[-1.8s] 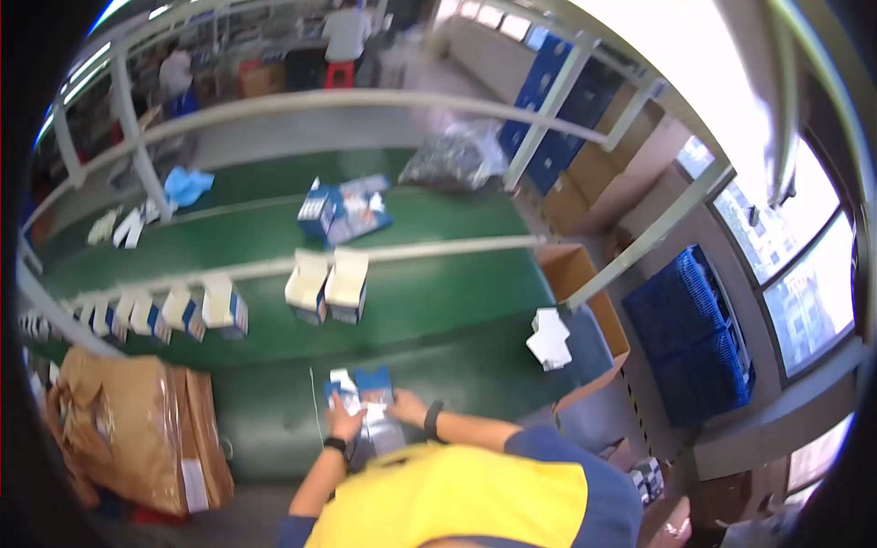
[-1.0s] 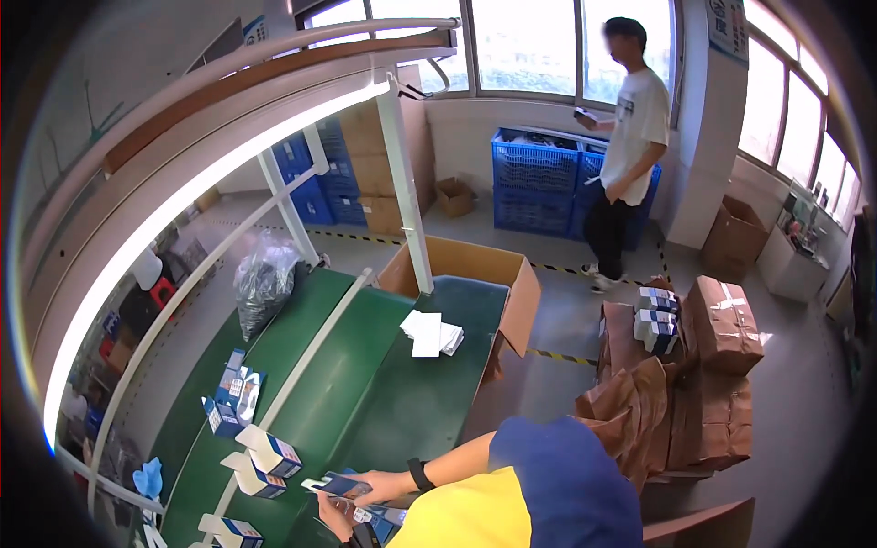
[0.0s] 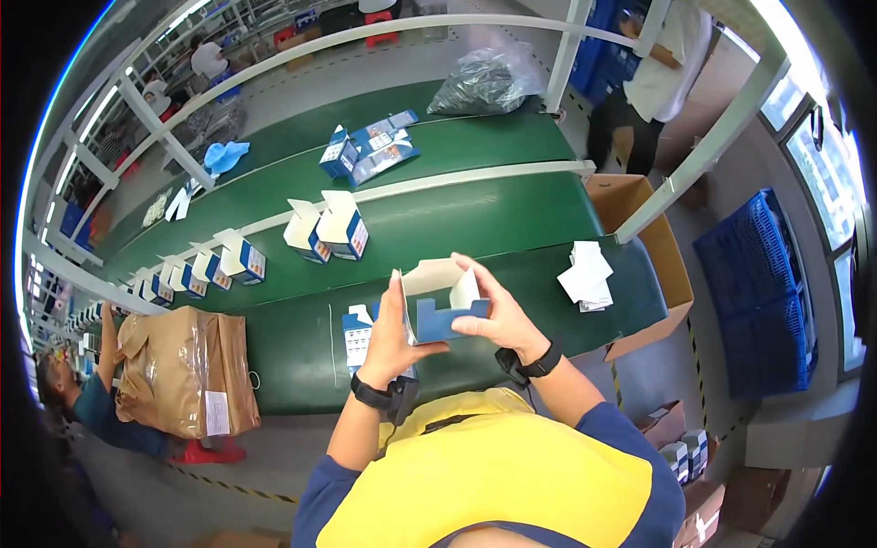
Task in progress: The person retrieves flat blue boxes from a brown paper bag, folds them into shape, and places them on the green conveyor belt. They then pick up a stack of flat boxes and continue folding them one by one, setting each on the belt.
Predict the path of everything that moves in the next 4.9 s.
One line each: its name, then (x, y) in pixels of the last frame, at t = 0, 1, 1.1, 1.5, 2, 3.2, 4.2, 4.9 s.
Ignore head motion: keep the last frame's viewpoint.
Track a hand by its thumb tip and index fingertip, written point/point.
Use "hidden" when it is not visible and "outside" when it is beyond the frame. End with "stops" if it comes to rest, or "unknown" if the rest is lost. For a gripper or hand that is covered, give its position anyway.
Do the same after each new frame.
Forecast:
blue printed carton: (438, 301) (376, 316) (385, 315) (386, 312) (388, 323) (216, 334) (344, 293) (294, 278)
left hand: (444, 349)/(393, 273) (411, 365)/(387, 293) (413, 362)/(393, 288) (418, 358)/(384, 276) (418, 373)/(396, 324) (417, 411)/(377, 318) (393, 333)/(410, 325) (386, 348)/(362, 344)
right hand: (454, 332)/(457, 256) (408, 326)/(397, 286) (408, 323)/(396, 281) (406, 322)/(390, 282) (407, 335)/(389, 287) (401, 390)/(381, 332) (427, 288)/(413, 284) (436, 306)/(438, 299)

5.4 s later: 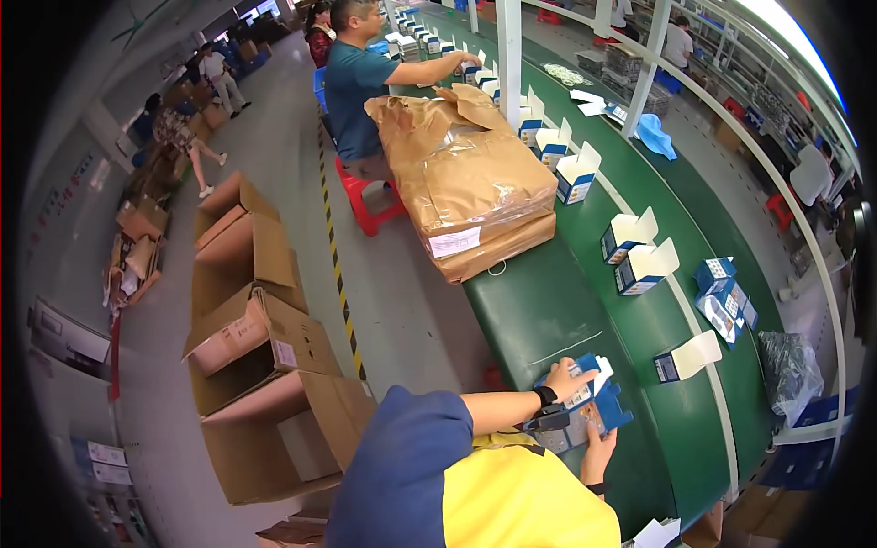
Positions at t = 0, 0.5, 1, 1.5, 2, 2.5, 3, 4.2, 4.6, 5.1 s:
blue printed carton: (582, 404) (614, 424) (625, 441) (638, 434) (651, 453) (652, 452) (645, 450) (707, 460) (694, 458) (668, 442)
left hand: (590, 375)/(568, 359) (640, 400)/(629, 372) (648, 429)/(655, 412) (611, 448)/(648, 401) (609, 471)/(670, 430) (612, 468)/(657, 445) (613, 474)/(667, 445) (617, 502)/(682, 432) (609, 501)/(676, 430) (626, 452)/(684, 414)
right hand: (590, 424)/(601, 412) (596, 439)/(616, 426) (621, 436)/(645, 408) (634, 451)/(671, 426) (664, 452)/(691, 433) (673, 441)/(690, 420) (642, 447)/(664, 419) (635, 465)/(645, 431) (637, 462)/(634, 431) (667, 447)/(660, 430)

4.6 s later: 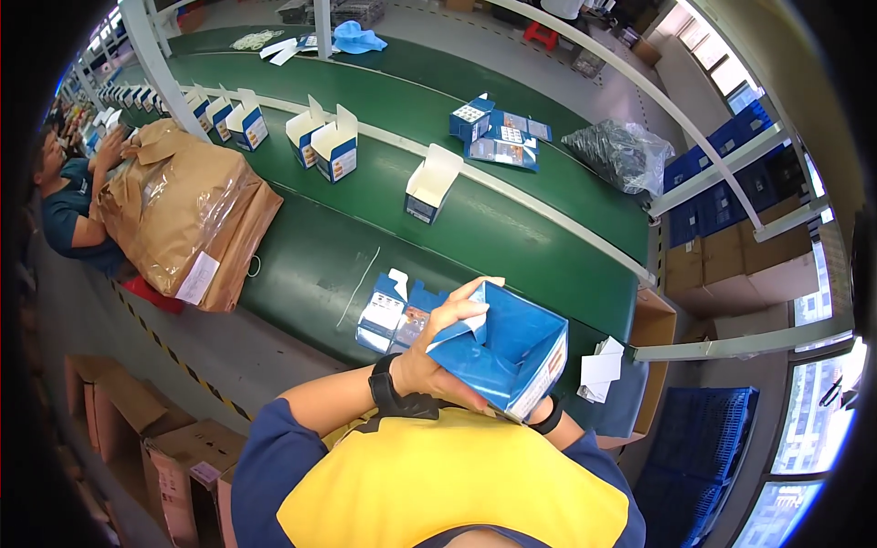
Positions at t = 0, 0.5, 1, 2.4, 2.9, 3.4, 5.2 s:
blue printed carton: (500, 349) (490, 321) (497, 208) (432, 185) stops
blue printed carton: (395, 315) (395, 315) (395, 315) (454, 312) (485, 302) (495, 311) (470, 339)
left hand: (480, 416)/(483, 308) (467, 351)/(487, 282) (404, 328)/(387, 283) (441, 280)/(436, 263) (462, 349)/(466, 305) (457, 338)/(462, 263) (451, 384)/(474, 308)
right hand: (486, 353)/(463, 322) (524, 305)/(508, 291) (487, 237)/(534, 206) (438, 353)/(452, 327) (476, 329)/(538, 277) (495, 335)/(510, 275) (459, 345)/(460, 307)

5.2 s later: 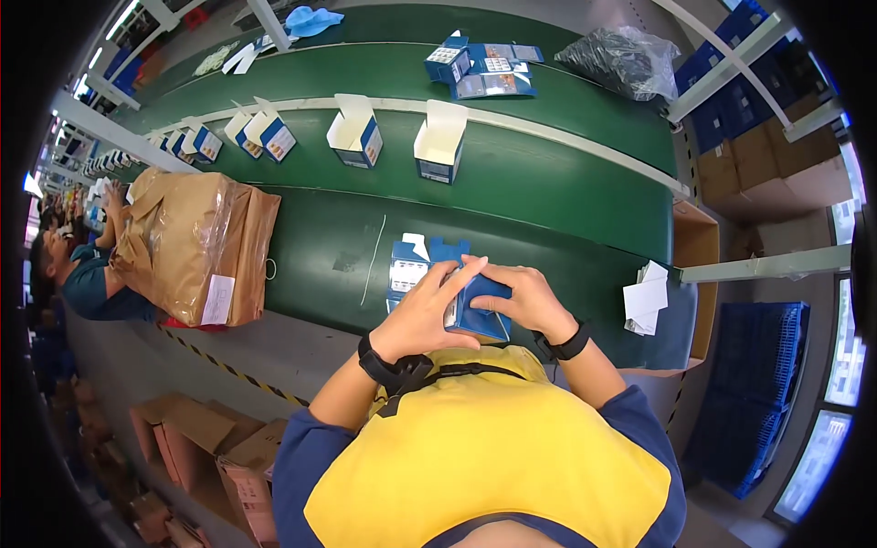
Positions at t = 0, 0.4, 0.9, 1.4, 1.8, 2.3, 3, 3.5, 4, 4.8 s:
blue printed carton: (476, 304) (495, 317) (475, 307) (476, 142) (462, 147) stops
blue printed carton: (418, 271) (418, 271) (418, 271) (418, 271) (418, 271) (414, 298) (427, 306) (519, 327) (560, 341) (659, 364)
left hand: (477, 348)/(482, 263) (481, 358)/(484, 271) (488, 316)/(476, 239) (417, 278)/(392, 255) (417, 278)/(398, 271) (420, 273)/(402, 267) (437, 237)/(429, 226) (507, 319)/(526, 284) (474, 303)/(456, 229) (504, 333)/(515, 287)
right hand: (478, 304)/(471, 264) (497, 284)/(483, 264) (521, 236)/(509, 225) (497, 172)/(537, 130) (485, 261)/(493, 244) (467, 291)/(478, 274) (464, 299)/(459, 285) (503, 293)/(561, 223) (505, 361)/(536, 250) (588, 298)/(562, 231)

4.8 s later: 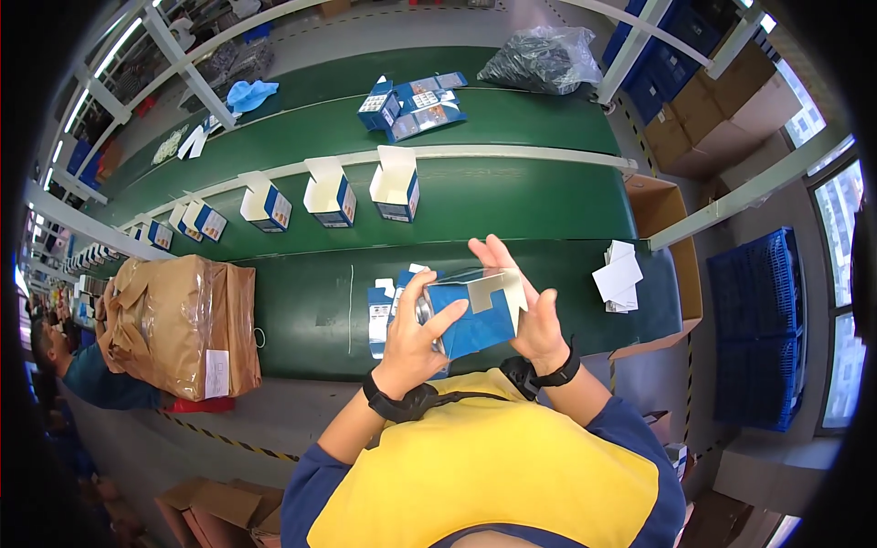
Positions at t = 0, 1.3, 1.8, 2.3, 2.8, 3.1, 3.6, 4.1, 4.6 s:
blue printed carton: (470, 314) (449, 287) (431, 298) (406, 326) (354, 307) (349, 285) (392, 182) stops
blue printed carton: (411, 290) (411, 290) (411, 290) (411, 290) (411, 290) (411, 290) (411, 290) (407, 318) (363, 305)
left hand: (472, 347)/(463, 301) (468, 360)/(441, 282) (470, 361)/(442, 280) (458, 378)/(419, 250) (441, 360)/(408, 266) (435, 318)/(448, 289) (406, 328)/(383, 302) (424, 311)/(404, 297) (403, 277)/(408, 273)
right hand: (531, 291)/(496, 238) (475, 288)/(450, 248) (506, 264)/(476, 238) (492, 310)/(471, 287) (497, 281)/(475, 271) (486, 246)/(459, 254) (435, 205)/(465, 152) (475, 316)/(485, 299) (433, 338)/(445, 293)

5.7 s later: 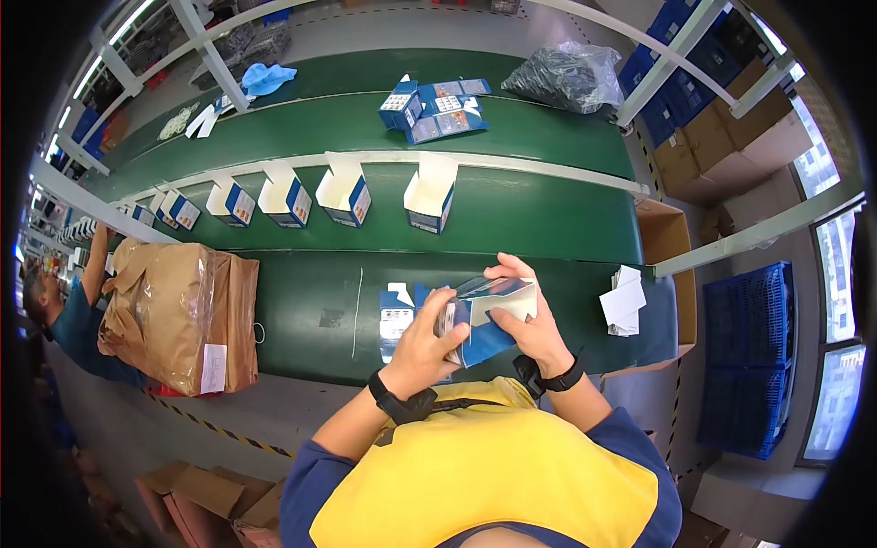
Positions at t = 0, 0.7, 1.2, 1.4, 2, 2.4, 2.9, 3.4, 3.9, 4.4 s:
blue printed carton: (486, 318) (468, 332) (463, 334) (476, 326) (480, 347) (477, 188) (443, 198) stops
blue printed carton: (403, 322) (403, 322) (403, 322) (403, 322) (403, 322) (403, 322) (380, 355) (301, 475) (328, 525) (340, 463)
left hand: (455, 348)/(463, 302) (469, 374)/(455, 303) (455, 375)/(457, 298) (465, 368)/(449, 285) (488, 348)/(525, 341) (402, 334)/(380, 315) (417, 308)/(401, 302) (395, 272)/(381, 272) (485, 335)/(475, 292) (465, 346)/(432, 260)
right hand: (492, 320)/(501, 256) (482, 340)/(468, 302) (453, 329)/(444, 286) (477, 306)/(461, 269) (525, 287)/(496, 293) (481, 198)/(523, 172) (476, 303)/(482, 290) (423, 322)/(421, 308) (458, 286)/(464, 233) (497, 336)/(498, 261)

